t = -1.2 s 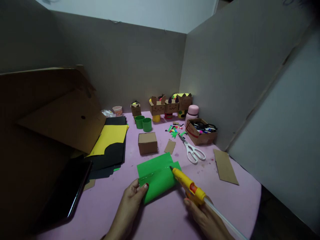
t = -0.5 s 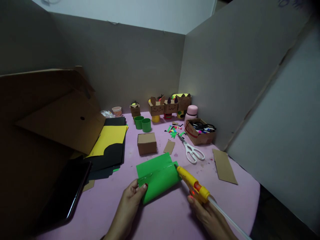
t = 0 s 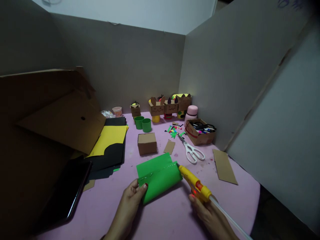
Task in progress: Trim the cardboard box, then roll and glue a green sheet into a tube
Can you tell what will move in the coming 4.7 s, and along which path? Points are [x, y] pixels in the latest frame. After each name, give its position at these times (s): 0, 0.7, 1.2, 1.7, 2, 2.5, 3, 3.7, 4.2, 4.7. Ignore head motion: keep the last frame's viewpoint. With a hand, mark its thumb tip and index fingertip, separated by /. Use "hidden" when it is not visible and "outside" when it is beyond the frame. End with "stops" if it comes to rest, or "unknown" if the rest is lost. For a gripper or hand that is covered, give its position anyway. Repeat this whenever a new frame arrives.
yellow hot glue gun: [199, 187] [178, 195] [173, 196] [177, 194] [179, 193] [182, 194] [210, 181] [232, 171] [236, 177] [236, 177]
left hand: [149, 182]/[152, 177] [150, 182]/[153, 175] [151, 184]/[153, 177] [151, 184]/[153, 177] [151, 183]/[153, 177] [150, 183]/[153, 177] [151, 181]/[151, 178] [151, 181]/[150, 179] [152, 183]/[154, 178] [150, 188]/[154, 188]
right hand: [190, 197]/[187, 193] [170, 208]/[169, 205] [167, 208]/[168, 208] [171, 206]/[171, 208] [172, 205]/[171, 206] [174, 204]/[172, 202] unknown

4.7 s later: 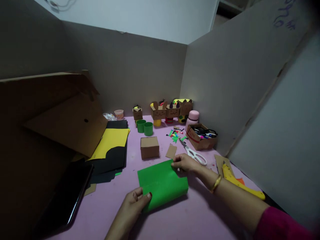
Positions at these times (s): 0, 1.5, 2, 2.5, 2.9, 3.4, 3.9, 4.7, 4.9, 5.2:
green paper sheet: [162, 185] [171, 204] [172, 227] [172, 216] [167, 208] [165, 204] stops
left hand: [155, 192]/[157, 193] [156, 219]/[158, 223] unknown

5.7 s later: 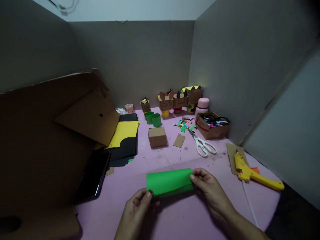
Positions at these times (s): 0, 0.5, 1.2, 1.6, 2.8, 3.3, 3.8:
green paper sheet: [170, 183] [170, 177] [170, 180] [170, 181] [167, 174] [166, 173] [168, 176]
right hand: [189, 174]/[192, 176] [188, 170]/[191, 172] [187, 170]/[189, 171] [186, 171]/[188, 171] [189, 163]/[186, 175] [183, 175]/[183, 175] [186, 170]/[187, 177]

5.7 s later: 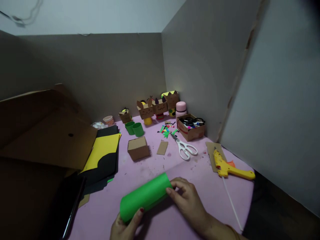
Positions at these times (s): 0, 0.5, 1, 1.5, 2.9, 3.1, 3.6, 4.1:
left hand: [143, 206]/[141, 204] [143, 206]/[147, 201] [132, 208]/[140, 212] [127, 209]/[138, 202] [129, 206]/[137, 198] [127, 206]/[136, 197] [133, 210]/[139, 201] [138, 211]/[143, 204]
right hand: [166, 189]/[165, 192] [163, 193]/[158, 195] [167, 189]/[166, 201] [168, 187]/[165, 194] [163, 200]/[162, 203] [163, 201]/[162, 202] [165, 189]/[160, 198] [164, 198]/[159, 201]

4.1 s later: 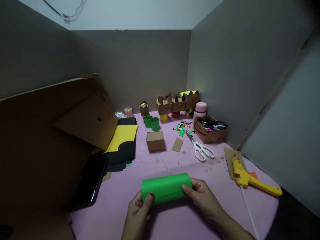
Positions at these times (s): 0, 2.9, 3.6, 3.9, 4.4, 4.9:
green paper sheet: [166, 188] [170, 182] stops
yellow hot glue gun: [246, 178] [187, 220] [184, 215] [184, 215] [184, 214] [186, 211]
right hand: [182, 187]/[175, 189] outside/[177, 228] [187, 225]/[186, 228] [186, 235]/[185, 230] [185, 233]/[182, 228] [186, 234]/[184, 227]

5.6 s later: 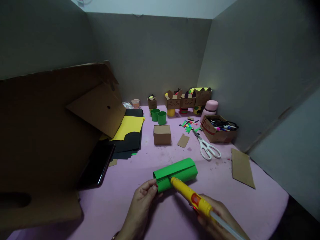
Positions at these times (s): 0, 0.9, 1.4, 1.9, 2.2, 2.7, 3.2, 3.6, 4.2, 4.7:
yellow hot glue gun: [197, 201] [203, 198] [206, 196] [208, 194] [214, 195] [240, 172] [243, 177] stops
left hand: [160, 185]/[162, 180] [160, 184]/[161, 179] [159, 184]/[161, 179] [159, 183]/[160, 178] [158, 183]/[160, 178] [157, 181]/[157, 176] [157, 181]/[158, 176] [158, 182]/[160, 178] [156, 179]/[162, 178] [158, 184]/[158, 188]
right hand: [195, 218]/[189, 211] [201, 213]/[202, 212] [205, 213]/[205, 208] [207, 210]/[209, 208] [211, 209]/[211, 208] [244, 179]/[243, 171] [208, 170]/[202, 162] [193, 164]/[190, 172] [192, 170]/[187, 175] [192, 170]/[187, 177]

